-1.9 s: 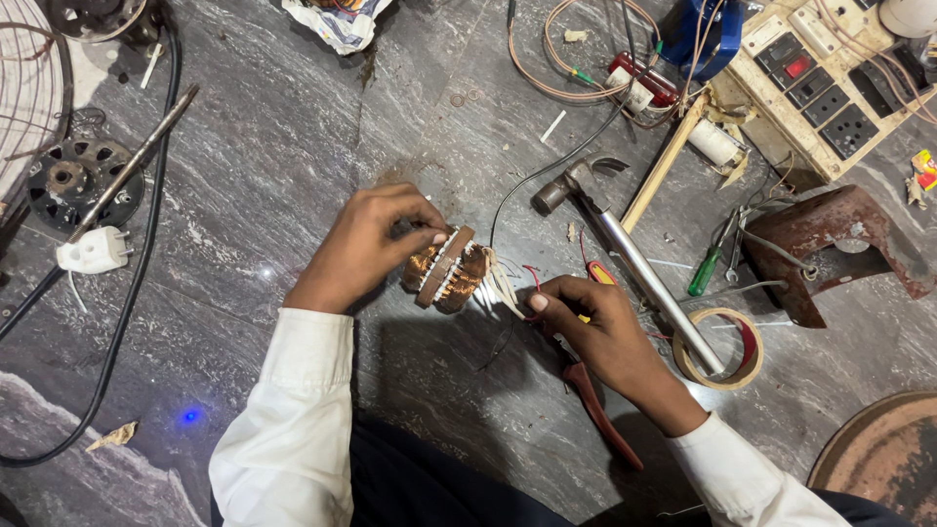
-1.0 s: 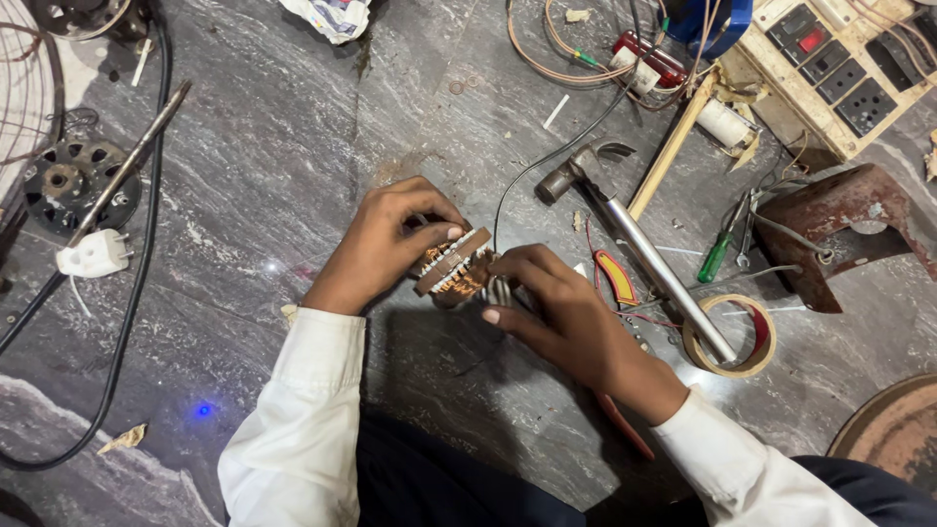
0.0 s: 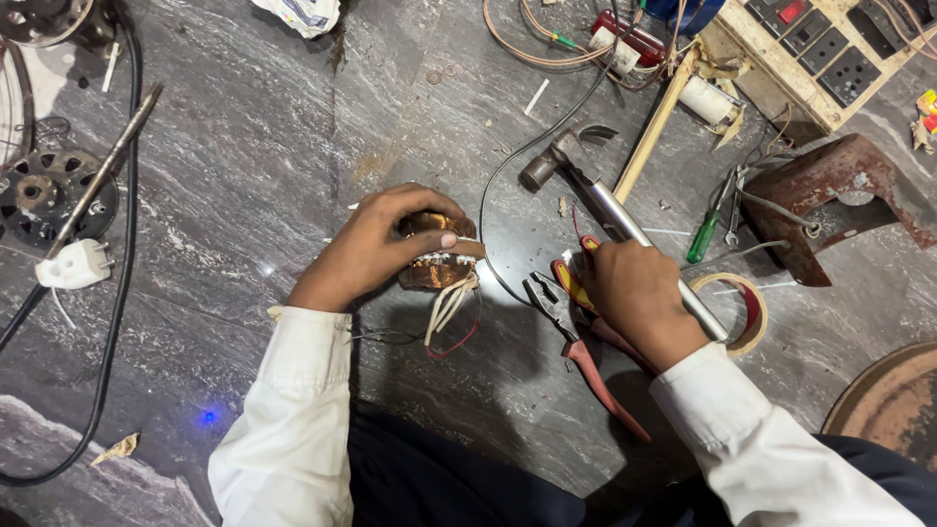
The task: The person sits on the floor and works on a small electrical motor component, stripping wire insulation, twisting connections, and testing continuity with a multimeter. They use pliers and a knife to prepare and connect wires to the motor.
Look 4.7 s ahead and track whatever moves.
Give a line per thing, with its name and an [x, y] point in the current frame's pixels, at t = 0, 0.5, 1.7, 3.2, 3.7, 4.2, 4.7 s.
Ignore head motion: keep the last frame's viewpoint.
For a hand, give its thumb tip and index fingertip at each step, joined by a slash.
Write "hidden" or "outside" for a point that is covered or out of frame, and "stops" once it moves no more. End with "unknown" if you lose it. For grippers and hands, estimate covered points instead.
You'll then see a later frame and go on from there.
thin red wire: [577, 227] [567, 238] [516, 262] [494, 284] [495, 288] [490, 284] [495, 292]
left hand: [449, 242]/[457, 220] [458, 216]/[460, 208] [462, 221]/[454, 188] [463, 221]/[466, 214] [466, 230]/[463, 189] stops
right hand: [584, 271]/[612, 276] [584, 255]/[594, 250] [543, 288]/[547, 282] [518, 312]/[531, 306] [491, 240]/[479, 211] [482, 244]/[479, 226] [476, 241]/[468, 217]

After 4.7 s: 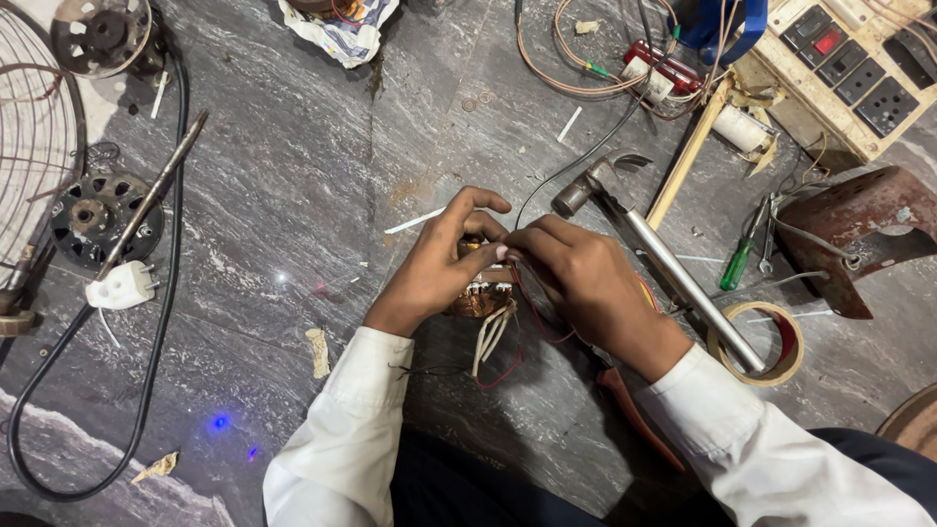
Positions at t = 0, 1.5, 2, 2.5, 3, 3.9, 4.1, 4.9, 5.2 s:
thin red wire: [545, 325] [538, 329] [537, 314] [532, 320] [532, 310] [540, 321] [549, 334] [541, 341] [539, 345]
left hand: [503, 251]/[505, 210] [514, 260]/[509, 216] [513, 263]/[511, 233] [513, 268]/[516, 237] [512, 267]/[517, 234] [510, 275]/[509, 255] [513, 274]/[509, 260] stops
right hand: [518, 266]/[511, 242] [525, 259]/[536, 255] [521, 269]/[533, 275] [526, 276]/[531, 260] [536, 279]/[531, 259] [518, 281]/[523, 259] [522, 268]/[523, 265] [526, 262]/[539, 271] [531, 254]/[537, 291]

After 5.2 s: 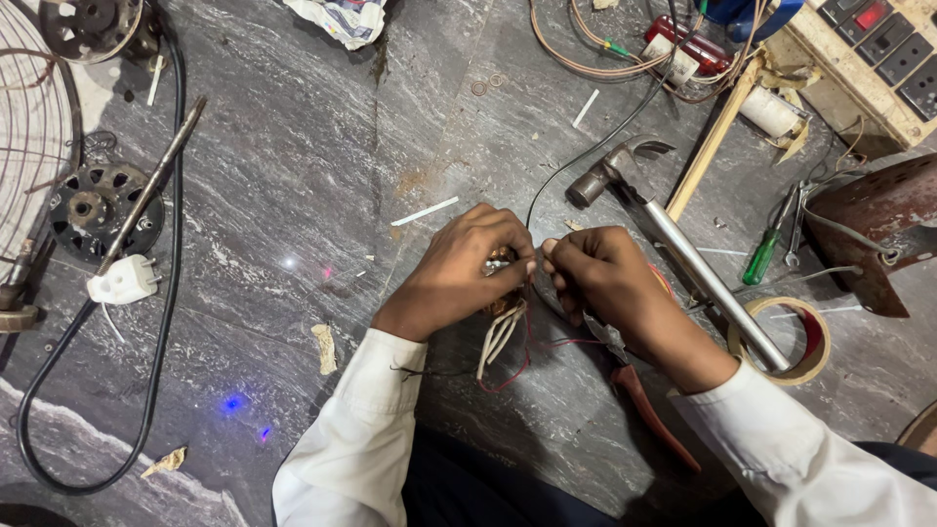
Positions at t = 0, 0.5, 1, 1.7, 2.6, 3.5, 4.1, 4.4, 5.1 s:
thin red wire: [553, 341] [556, 342] [557, 342] [555, 344] [559, 345] [571, 343] [562, 334] [564, 330] [547, 277]
left hand: [528, 269]/[522, 258] [529, 267]/[520, 256] [528, 265]/[523, 258] [526, 267]/[522, 258] [524, 269]/[524, 256] [530, 266]/[524, 262] [529, 261]/[526, 252] [531, 253]/[522, 244] [513, 233]/[508, 229]
right hand: [545, 245]/[551, 284] [548, 276]/[539, 249] [542, 263]/[545, 252] [564, 244]/[552, 268] [548, 286]/[540, 260] [541, 269]/[545, 260] [539, 264]/[547, 251] [538, 270]/[542, 254] [560, 288]/[552, 272]

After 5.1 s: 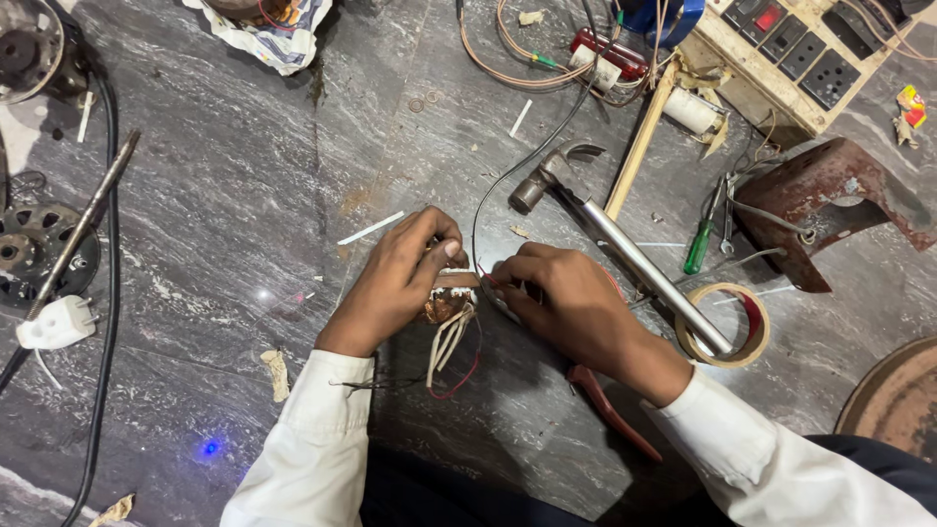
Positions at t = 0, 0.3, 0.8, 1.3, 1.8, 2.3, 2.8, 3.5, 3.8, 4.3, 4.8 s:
thin red wire: [490, 285] hidden hidden hidden hidden hidden hidden hidden [883, 354] [756, 306] [756, 306]
left hand: [455, 246]/[451, 242] [454, 243]/[452, 246] [451, 244]/[451, 247] [449, 238]/[451, 242] [455, 260]/[447, 244] [444, 243]/[444, 238] [356, 198]/[373, 198] [673, 388]/[672, 370] [668, 384]/[664, 351] [651, 400]/[655, 342] [638, 360]/[631, 331]
right hand: [503, 296]/[495, 280] [595, 323]/[609, 319] [600, 318]/[613, 315] [594, 322]/[605, 315] [586, 319]/[603, 315] [590, 319]/[602, 317] [598, 317]/[633, 302] [709, 285]/[709, 281] [887, 254]/[912, 245] [627, 283]/[656, 252] [633, 298]/[638, 283]

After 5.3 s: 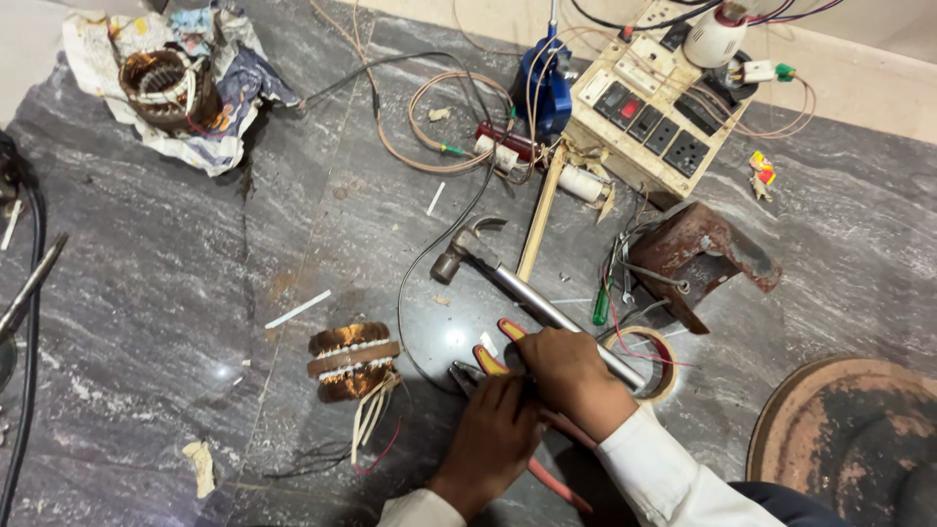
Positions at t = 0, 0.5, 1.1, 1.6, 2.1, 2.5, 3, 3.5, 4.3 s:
white plug with green tape: [763, 72] [763, 72] [763, 72] [763, 72] [763, 72] [757, 94] [762, 103] [697, 154] [682, 154]
left hand: [544, 425]/[538, 402] [568, 474]/[559, 443] [570, 475]/[568, 423] [564, 474]/[562, 426] [567, 448]/[552, 397] [545, 402]/[535, 377] [530, 405]/[530, 388] [545, 433]/[527, 388] [560, 444]/[538, 390]
right hand: [539, 374]/[535, 362] [544, 376]/[545, 371] [669, 293]/[676, 248] [671, 306]/[696, 290] [772, 103]/[811, 91] [766, 93]/[786, 88] [769, 108]/[776, 89] [702, 155]/[705, 140] [690, 153]/[693, 148]

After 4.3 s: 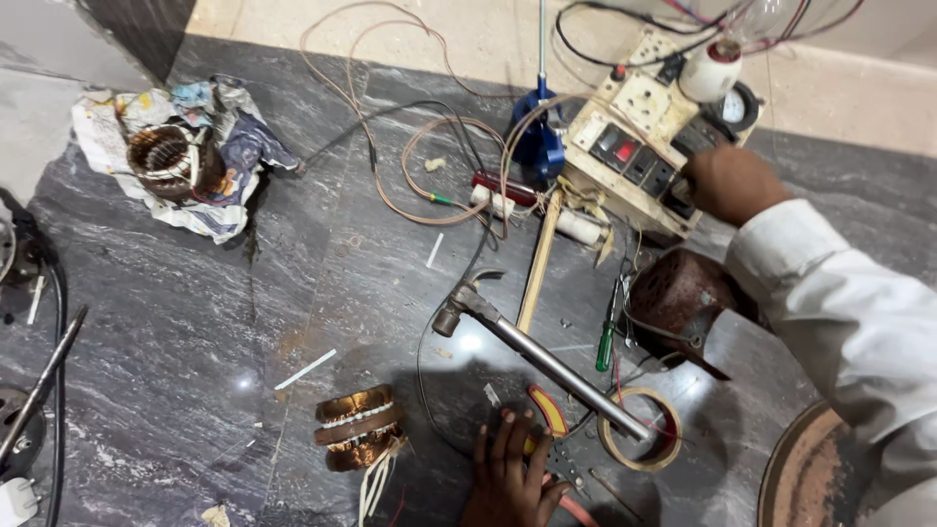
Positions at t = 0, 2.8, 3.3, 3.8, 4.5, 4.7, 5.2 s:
white plug with green tape: [684, 190] hidden hidden [669, 204] stops
long copper-coloured test lead wire: [425, 168] [461, 157] [463, 159] [406, 201] [412, 308] [383, 353] [423, 349]
right hand: [691, 190]/[695, 184] [303, 78]/[322, 83] [311, 105]/[321, 98] [411, 122]/[404, 113] [451, 393]/[441, 393] [418, 439]/[413, 431] [450, 378]/[430, 378]

